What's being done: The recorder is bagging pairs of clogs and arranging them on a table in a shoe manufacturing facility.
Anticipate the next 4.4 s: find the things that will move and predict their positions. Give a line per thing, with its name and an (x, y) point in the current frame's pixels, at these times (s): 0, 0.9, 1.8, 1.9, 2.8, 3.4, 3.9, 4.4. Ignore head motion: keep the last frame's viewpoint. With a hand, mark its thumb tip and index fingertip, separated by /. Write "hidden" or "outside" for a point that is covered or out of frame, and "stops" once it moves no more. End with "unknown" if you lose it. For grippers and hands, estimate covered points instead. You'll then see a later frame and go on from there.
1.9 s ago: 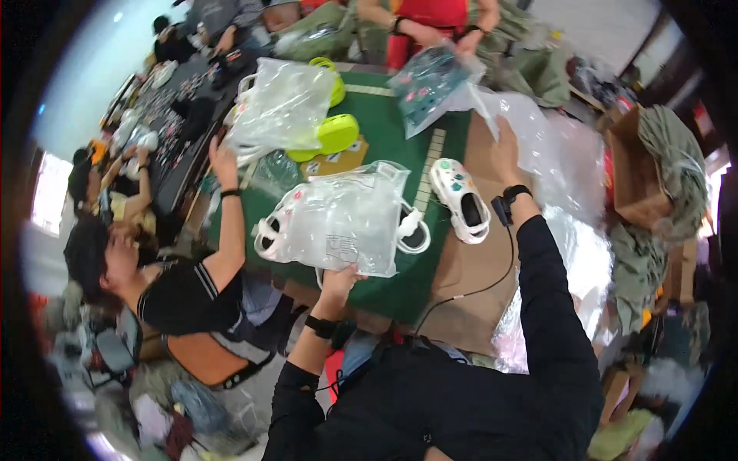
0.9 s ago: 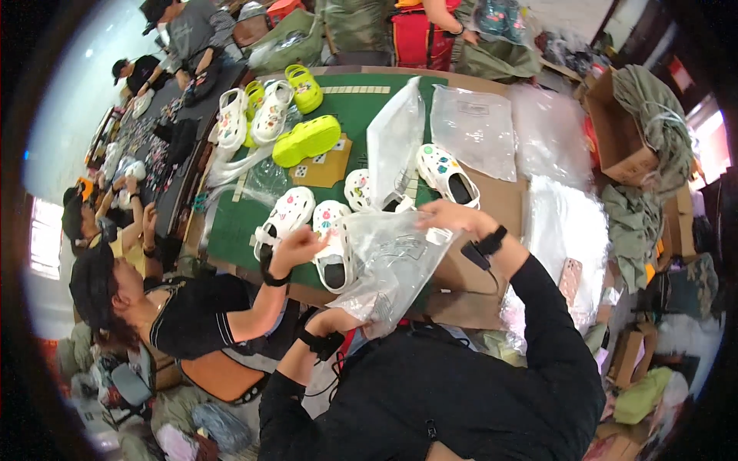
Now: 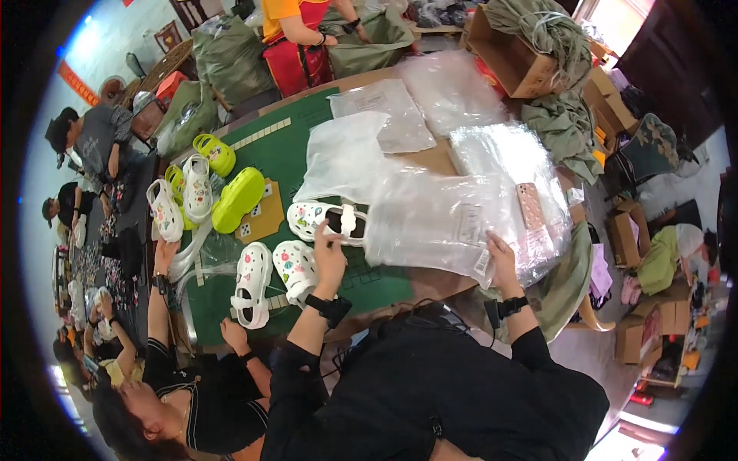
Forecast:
clear printed plastic bag: (438, 222) (449, 235) (437, 227) stops
clear printed plastic bag: (344, 159) (336, 144) (375, 104) (374, 109) (311, 125) stops
clear printed plastic bag: hidden hidden hidden hidden hidden (326, 301) (351, 251) (360, 225)
left hand: (342, 244)/(332, 221) (318, 161)/(323, 161) (294, 258)/(290, 247) (302, 270)/(298, 260) (322, 306)/(316, 298) (329, 309)/(323, 306) (308, 264)/(318, 260) (331, 245)/(319, 233)
right hand: (486, 243)/(481, 234) (470, 243)/(470, 226) (400, 121)/(397, 122) (401, 124)/(398, 125) (361, 255)/(363, 262) (335, 286)/(330, 279) (385, 222)/(369, 219) (397, 225)/(388, 210)

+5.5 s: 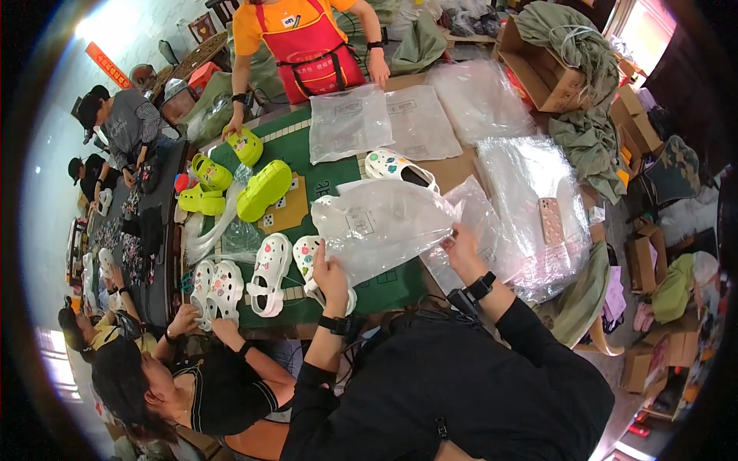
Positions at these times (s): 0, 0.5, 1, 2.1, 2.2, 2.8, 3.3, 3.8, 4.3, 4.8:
white clog with teal and orange charms: (400, 172) (400, 172) (400, 172) (400, 172) (400, 172) (397, 173) (384, 171) (360, 191) (364, 194) (388, 159)
white clog with letter M charm: (337, 217) (337, 217) (337, 217) (337, 217) (337, 217) (352, 222) (343, 220) (343, 221) (344, 220) (352, 185)
clear printed plastic bag: (383, 228) (385, 233) (464, 209) (457, 251) (453, 256) (445, 252) stops
left hand: (334, 258)/(324, 239) (338, 272)/(338, 257) (372, 293)/(373, 286) (386, 262)/(366, 257) (384, 246)/(360, 248) (380, 242)/(358, 238) (359, 241)/(340, 238) (378, 306)/(372, 285) (338, 298)/(338, 292) (397, 274)/(384, 253)
right hand: (454, 220)/(452, 224) (434, 229)/(436, 230) (513, 177)/(517, 172) (467, 199)/(466, 179) (464, 216)/(463, 200) (415, 204)/(411, 198) (400, 195)/(396, 193) (374, 222)/(382, 206) (371, 211)/(372, 209) (389, 197)/(398, 193)

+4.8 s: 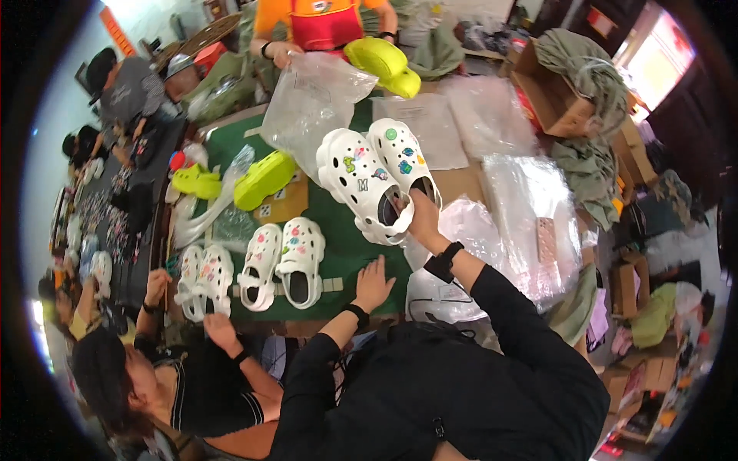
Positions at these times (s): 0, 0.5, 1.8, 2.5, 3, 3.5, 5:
white clog with teal and orange charms: (405, 164) (535, 201) (505, 233) (451, 253) (465, 255) (455, 258) (455, 261)
white clog with letter M charm: (362, 184) (498, 177) (461, 244) (416, 280) (435, 272) (430, 277) (426, 277)
clear printed plastic bag: (459, 259) (447, 267) (376, 223) (365, 214) (364, 218) stops
left hand: (393, 279)/(382, 256) (443, 292)/(439, 264) (367, 287)/(373, 269) (375, 279)/(376, 264) (376, 269)/(379, 259) (379, 287)/(379, 283) (383, 289)/(384, 282)
right hand: (397, 201)/(406, 198) (502, 215)/(504, 209) (481, 268)/(484, 267) (451, 284)/(458, 278) (467, 286)/(473, 282) (463, 286)/(469, 282) (459, 285)/(468, 281)

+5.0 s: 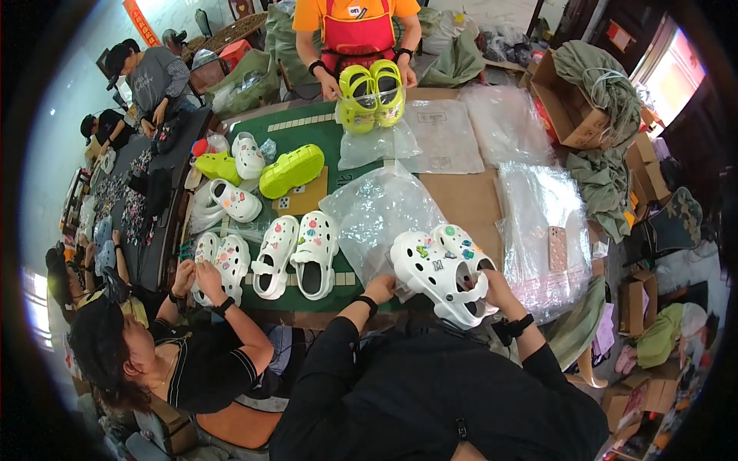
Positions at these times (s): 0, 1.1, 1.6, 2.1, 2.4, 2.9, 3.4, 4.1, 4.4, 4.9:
white clog with teal and orange charms: (465, 252) (454, 242) (431, 245) (426, 248) (446, 245) (447, 244) (436, 248) (430, 252) (437, 244) (440, 242)
white clog with letter M charm: (436, 277) (424, 279) (409, 288) (412, 285) (419, 276) (414, 271) (402, 277) (396, 286) (404, 270) (400, 262)
clear printed plastic bag: (381, 219) (383, 199) (389, 192) (380, 201) (373, 201) (372, 204) (359, 209) (348, 200) (363, 187) (368, 196)
left hand: (393, 289)/(394, 282) (381, 261)/(384, 246) (382, 249)/(381, 221) (365, 262)/(373, 234) (361, 266)/(376, 244) (376, 271)/(384, 244) (376, 263)/(383, 240) (395, 239)/(399, 232) (387, 249)/(390, 243) (375, 263)/(378, 254)
right hand: (468, 286)/(477, 283) (462, 285)/(465, 278) (448, 280)/(451, 273) (445, 276)/(447, 271) (452, 271)/(450, 266) (444, 274)/(446, 267) (433, 284)/(434, 277) (426, 286)/(425, 279) (435, 276)/(436, 269) (436, 274)/(436, 266)

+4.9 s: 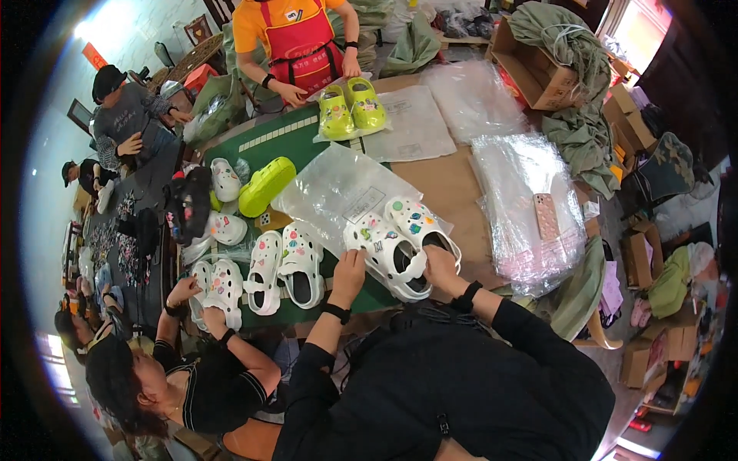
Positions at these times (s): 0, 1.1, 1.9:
white clog with teal and orange charms: (422, 230) (405, 243) (405, 243)
white clog with letter M charm: (387, 256) (376, 270) (376, 270)
clear printed plastic bag: (343, 196) (336, 219) (330, 225)
left hand: (361, 261)/(362, 252) (368, 289)/(360, 282) (372, 293)/(368, 298)
right hand: (424, 262)/(423, 255) (412, 224)/(410, 222) (405, 217)/(400, 213)

